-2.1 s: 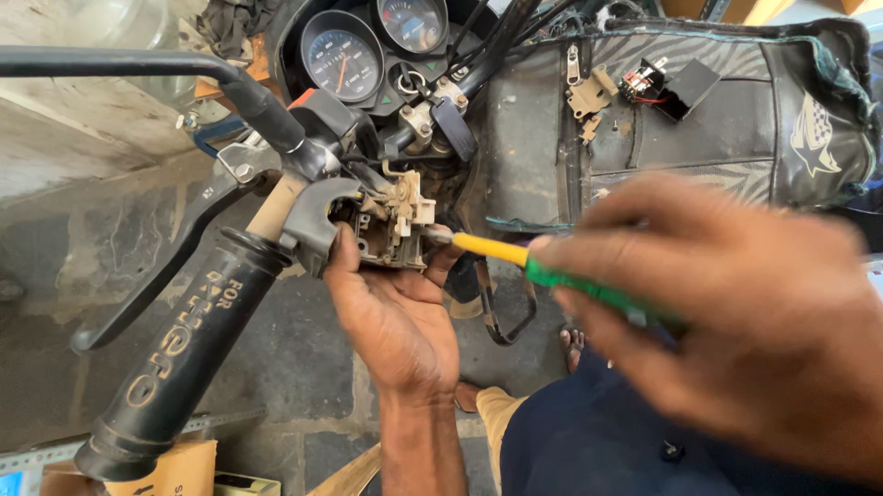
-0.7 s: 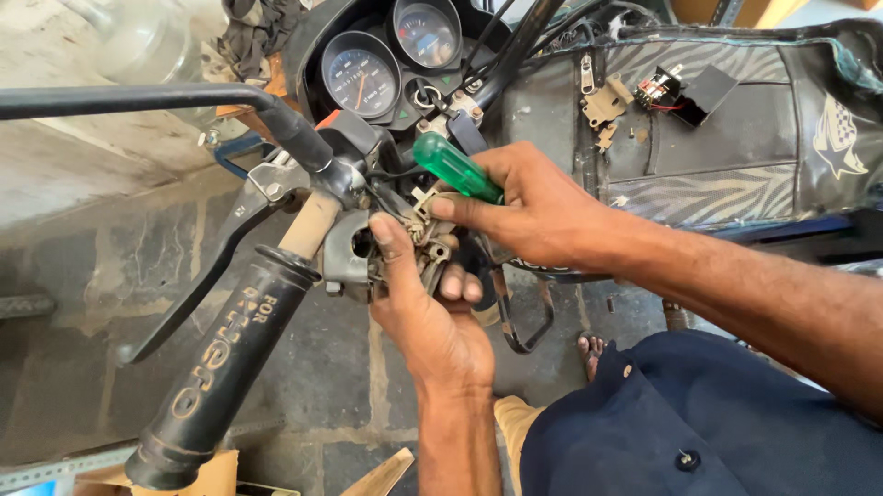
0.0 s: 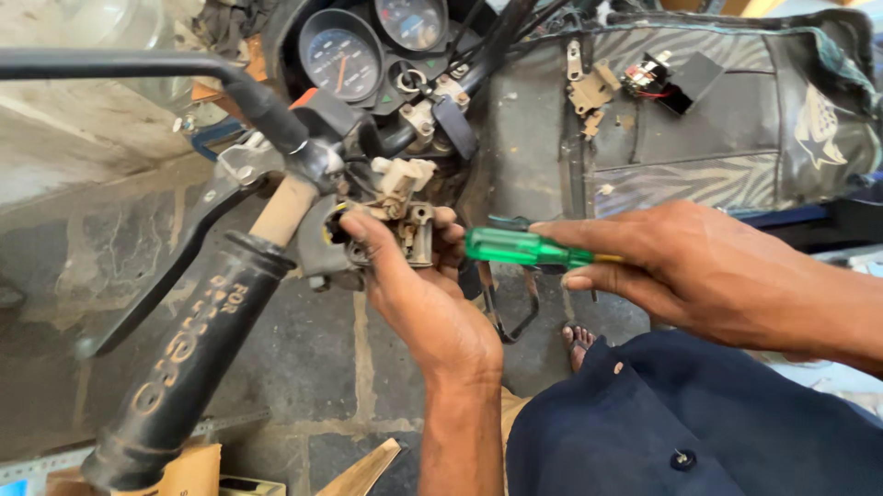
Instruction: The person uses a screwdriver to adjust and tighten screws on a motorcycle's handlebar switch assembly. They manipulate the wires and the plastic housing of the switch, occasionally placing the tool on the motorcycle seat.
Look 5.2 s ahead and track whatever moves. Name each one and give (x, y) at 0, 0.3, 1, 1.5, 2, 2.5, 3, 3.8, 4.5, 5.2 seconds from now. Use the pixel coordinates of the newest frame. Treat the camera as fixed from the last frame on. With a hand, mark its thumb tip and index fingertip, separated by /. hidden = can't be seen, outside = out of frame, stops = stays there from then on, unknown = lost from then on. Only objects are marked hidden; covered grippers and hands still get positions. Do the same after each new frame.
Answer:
green-handled screwdriver: (535, 249) (521, 260) (492, 214) (490, 214) (520, 205) (678, 170) (615, 152) (529, 184) (507, 188) (478, 158)
yellow screwdriver shaft: (607, 258) (576, 252) (731, 125) (741, 124) (651, 154) (608, 131) (491, 171) (453, 219) (451, 221) (435, 211)
dark plastic switch housing half: (356, 241) (405, 230) (402, 217) (400, 213) (404, 207) (375, 234) (368, 232) (373, 237) (378, 235) (361, 240)
wire bundle with white switch block: (400, 182) (387, 182) (372, 167) (374, 162) (378, 157) (405, 185) (419, 186) (419, 195) (428, 203) (416, 195)
left hand: (345, 219)/(413, 199) (324, 212)/(386, 181) (343, 207)/(409, 171) (344, 201)/(409, 165) (338, 199)/(412, 168) (377, 202)/(396, 188) (441, 202)/(419, 196) (448, 205)/(405, 204) (439, 219)/(399, 204) (440, 205)/(377, 191)
right hand: (581, 290)/(547, 228) (567, 284)/(548, 233) outside/(789, 95) outside/(786, 87) (659, 149)/(630, 134) (647, 182)/(670, 174) (641, 185)/(597, 124) (554, 206)/(539, 174) (534, 204)/(493, 192) (516, 125)/(542, 107)

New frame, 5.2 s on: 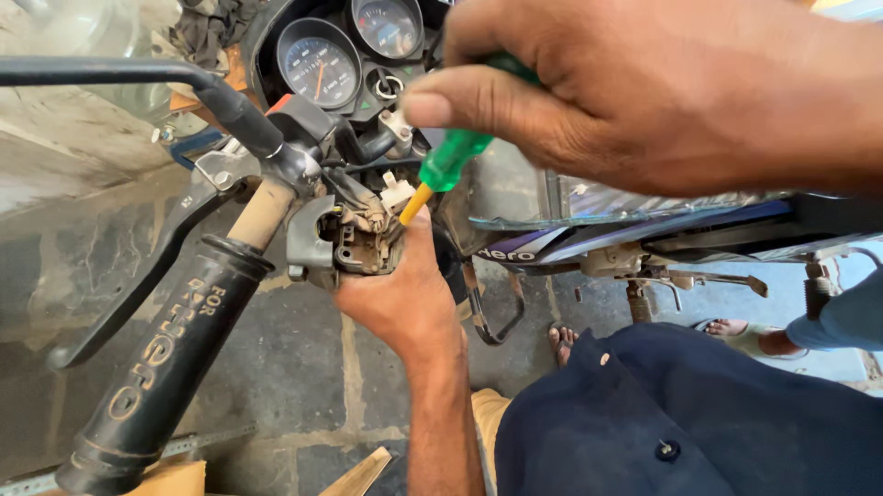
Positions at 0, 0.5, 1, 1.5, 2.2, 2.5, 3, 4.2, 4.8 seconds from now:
green-handled screwdriver: (450, 158) (454, 166) (460, 164) (463, 169) (468, 172) (459, 165) (475, 180) (429, 237) (517, 195)
yellow screwdriver shaft: (410, 211) (409, 221) (403, 206) (414, 210) (424, 208) (418, 204) (430, 207) (358, 265) (573, 180)
dark plastic switch housing half: (339, 242) (340, 248) (344, 244) (352, 242) (353, 241) (353, 239) (354, 235) (353, 227) (336, 224)
left hand: (417, 206)/(355, 194) (415, 217)/(378, 204) (417, 211)/(367, 200) (423, 213)/(376, 202) (423, 212)/(373, 200) (426, 211)/(375, 200) (430, 212)/(389, 197) (431, 238)/(384, 209) (434, 238)/(416, 233)
right hand: (483, 126)/(509, 109) (447, 210)/(434, 170) (435, 185)/(430, 151) (477, 182)/(477, 162) (509, 165)/(494, 149) (487, 172)/(463, 139) (509, 198)/(475, 158) (424, 258)/(383, 229) (395, 260)/(401, 245)

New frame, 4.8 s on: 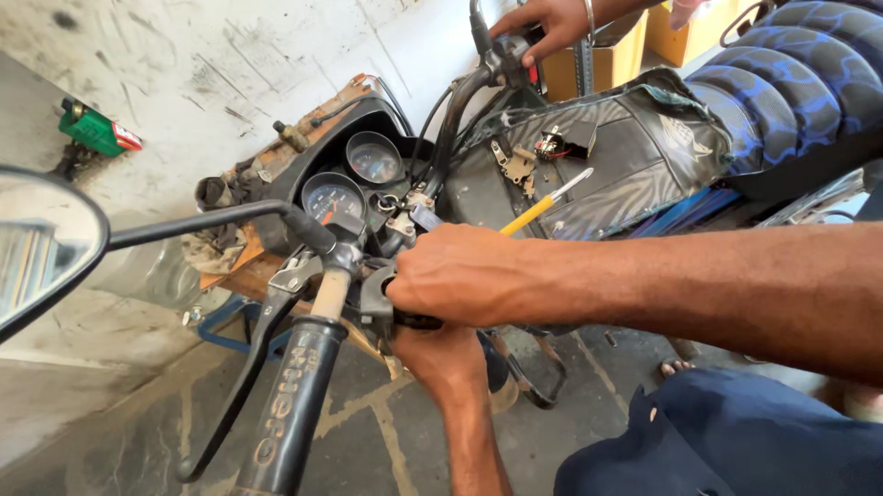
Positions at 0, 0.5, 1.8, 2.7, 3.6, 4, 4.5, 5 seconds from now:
green-handled screwdriver: (508, 230) (510, 204) (560, 132) (512, 232) (492, 223) (497, 193) (504, 190) (581, 132)
yellow screwdriver shaft: (542, 205) (541, 178) hidden (613, 266) (455, 251) (462, 238) (466, 246) (549, 187)
dark plastic switch housing half: (379, 300) (373, 302) (406, 299) (408, 308) (419, 295) (422, 303) (446, 301) (487, 303)
wire bundle with white switch block: hidden hidden (424, 243) (425, 244) (419, 244) (423, 249) (422, 269) (417, 279)
left hand: (458, 287)/(442, 290) (464, 264)/(443, 269) (449, 276)/(435, 266) (475, 270)/(435, 260) (478, 271)/(448, 266) (477, 274)/(434, 256) (474, 289)/(446, 270) (515, 300)/(486, 279)
right hand: (434, 308)/(435, 295) (428, 294)/(427, 286) (553, 152)/(541, 144) (466, 256)/(458, 258) (470, 229)/(496, 196) (493, 156)/(508, 147) (498, 150)/(513, 144) (607, 79)/(591, 102)

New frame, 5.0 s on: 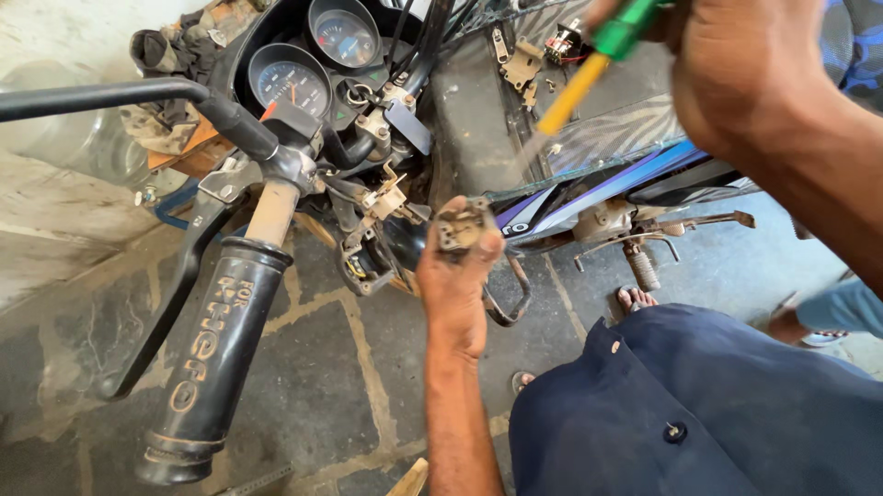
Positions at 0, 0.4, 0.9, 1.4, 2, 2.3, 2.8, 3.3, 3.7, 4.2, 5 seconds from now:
green-handled screwdriver: (621, 30) (869, 37) outside (735, 9) (669, 52) (668, 50) (676, 59) stops
yellow screwdriver shaft: (563, 107) (842, 101) hidden hidden (643, 7) (642, 10) (651, 24) stops
dark plastic switch housing half: (462, 229) (482, 85) (534, 80) (516, 94) stops
wire bundle with white switch block: (384, 197) (384, 197) (384, 197) (384, 197) (384, 197) (384, 197) (386, 203) (376, 184) (389, 181) (395, 176) (392, 163)
left hand: (494, 234)/(465, 204) (522, 109)/(475, 63) (511, 124)/(518, 36) (515, 302)/(477, 284) (450, 283)/(414, 276) (439, 271)/(411, 272) (392, 226)/(396, 193) (398, 223)/(403, 205) (396, 234)/(414, 218) (406, 229)/(408, 211) (406, 205)/(407, 205)

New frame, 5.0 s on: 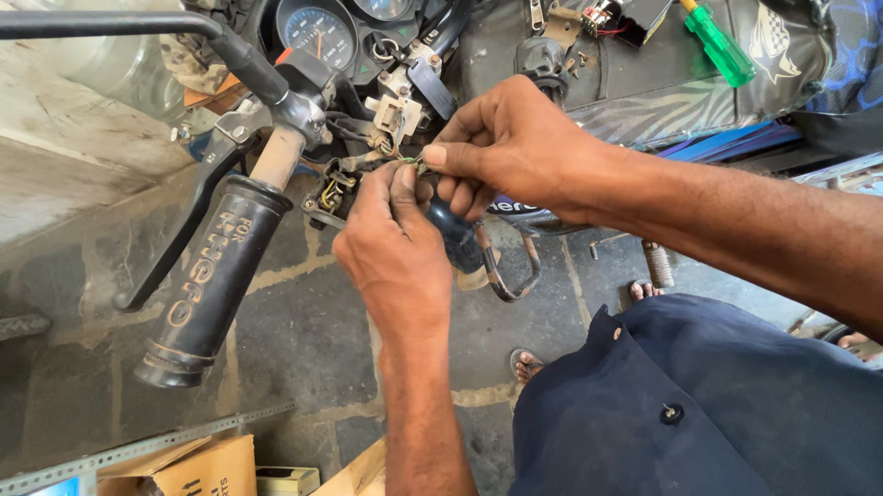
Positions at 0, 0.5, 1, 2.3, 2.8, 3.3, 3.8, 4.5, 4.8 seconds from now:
wire bundle with white switch block: (396, 121) (394, 132) (390, 136) (386, 138) (386, 133) (390, 126) (392, 120) stops
left hand: (405, 165)/(408, 166) (402, 172)/(414, 169) (394, 176)/(407, 180) (398, 183)/(413, 178) (403, 175)/(420, 175) (413, 182)/(416, 164) (405, 174)/(413, 160) stops
right hand: (428, 152)/(433, 171) (432, 168)/(432, 168) (428, 176)/(429, 169) (432, 190)/(419, 172) (430, 188)/(416, 168) (441, 167)/(425, 156) (443, 152)/(433, 145) (441, 170)/(437, 151) (450, 165)/(434, 156)

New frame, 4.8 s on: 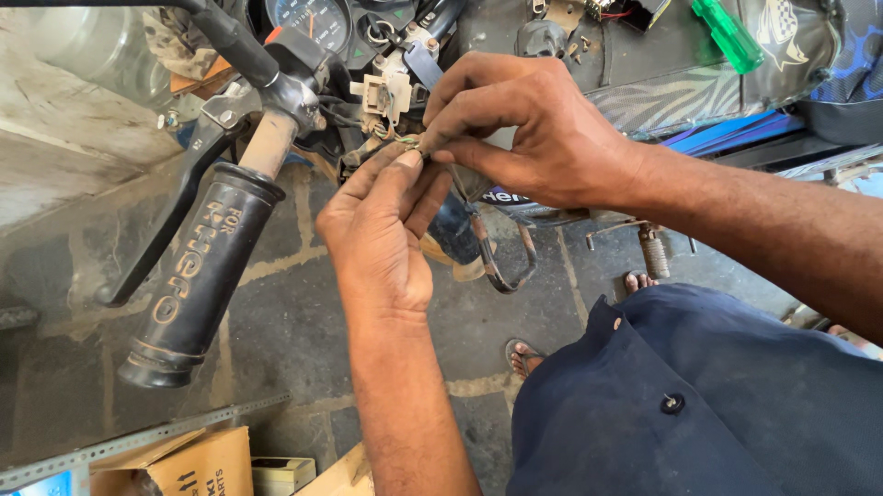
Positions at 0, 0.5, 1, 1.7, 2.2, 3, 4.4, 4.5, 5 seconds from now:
wire bundle with white switch block: (385, 99) (382, 96) (385, 101) (370, 144) (356, 99) (377, 113) (377, 107) stops
left hand: (407, 158)/(409, 146) (407, 156)/(408, 141) (405, 159)/(404, 142) (364, 180)/(378, 153) (351, 154)/(374, 132) (388, 167)/(401, 152) (394, 164)/(404, 151) (394, 166)/(402, 153) (402, 162)/(405, 148)
right hand: (451, 153)/(435, 143) (450, 158)/(424, 148) (432, 160)/(429, 144) (409, 186)/(406, 175) (405, 157)/(408, 154) (425, 177)/(408, 159) (430, 169)/(422, 151) (429, 170)/(425, 150) (432, 172)/(416, 151)

